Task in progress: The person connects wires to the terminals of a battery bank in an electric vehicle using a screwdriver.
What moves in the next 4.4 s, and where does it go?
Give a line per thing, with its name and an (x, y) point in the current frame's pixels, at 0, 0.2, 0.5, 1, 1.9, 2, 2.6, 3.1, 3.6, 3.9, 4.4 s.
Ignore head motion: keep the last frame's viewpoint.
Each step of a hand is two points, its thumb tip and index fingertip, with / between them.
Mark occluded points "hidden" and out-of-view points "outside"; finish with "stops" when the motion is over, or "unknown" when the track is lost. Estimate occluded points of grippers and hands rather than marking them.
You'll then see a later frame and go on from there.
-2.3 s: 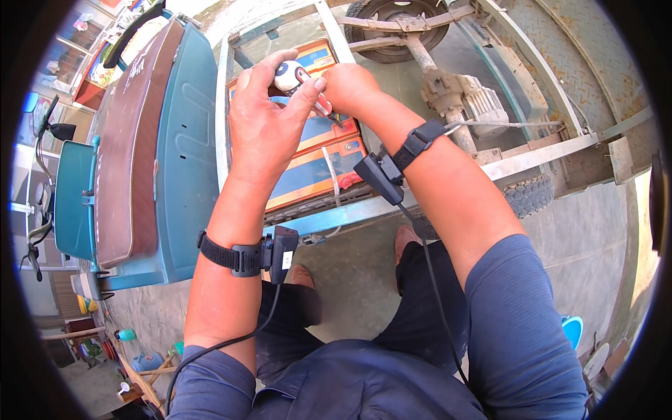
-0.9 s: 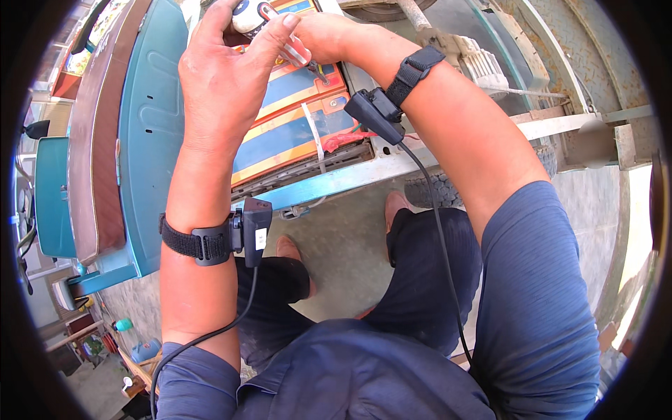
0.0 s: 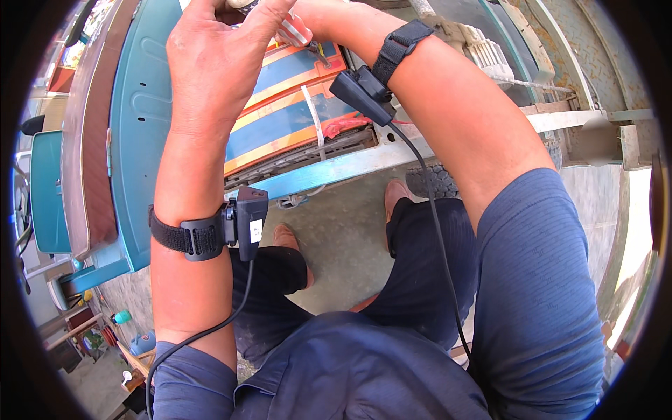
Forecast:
red and white screwdriver: (289, 25) (288, 28) (286, 26) (287, 23) (282, 21) (285, 20) (293, 19) (309, 13) (303, 17) (283, 29) (313, 26)
left hand: outside outside outside outside outside outside outside outside outside (247, 22)/outside unknown
right hand: (284, 33)/(281, 26) (285, 33)/(281, 25) (296, 34)/(289, 25) (308, 37)/(300, 31) (307, 37)/(299, 34) (309, 22)/(296, 20) (408, 33)/(398, 16) (411, 35)/(403, 17) (351, 29)/outside (282, 14)/outside (298, 20)/outside

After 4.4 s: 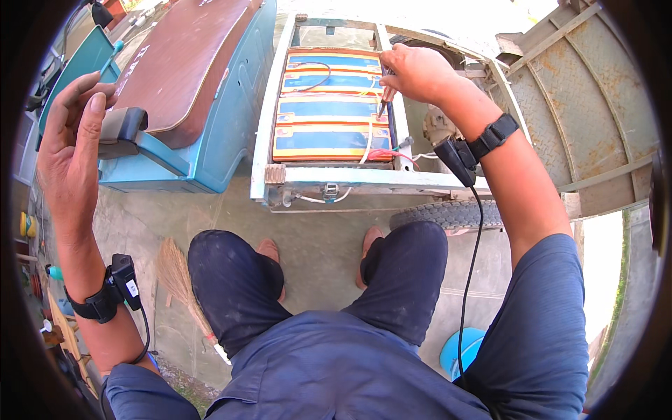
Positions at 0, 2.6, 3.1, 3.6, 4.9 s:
red and white screwdriver: (387, 92) (380, 88) (391, 93) (388, 91) (342, 234)
left hand: (100, 103)/(103, 77) (87, 134)/(89, 117) unknown
right hand: (383, 85)/(391, 68) (375, 59)/(360, 56) (399, 56)/(388, 50) (397, 53)/(387, 47) (333, 211)/(324, 214)

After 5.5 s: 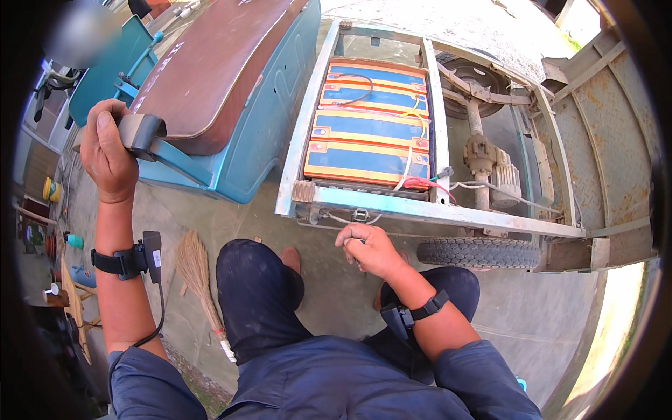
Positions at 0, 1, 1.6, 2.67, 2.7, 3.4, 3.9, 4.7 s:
right hand: (347, 241)/(337, 244) (345, 246)/(336, 249) (340, 251)/(337, 240) (342, 254)/(338, 242) (342, 254)/(337, 242) (342, 256)/(337, 245) (340, 257)/(334, 245) (338, 260)/(327, 247)

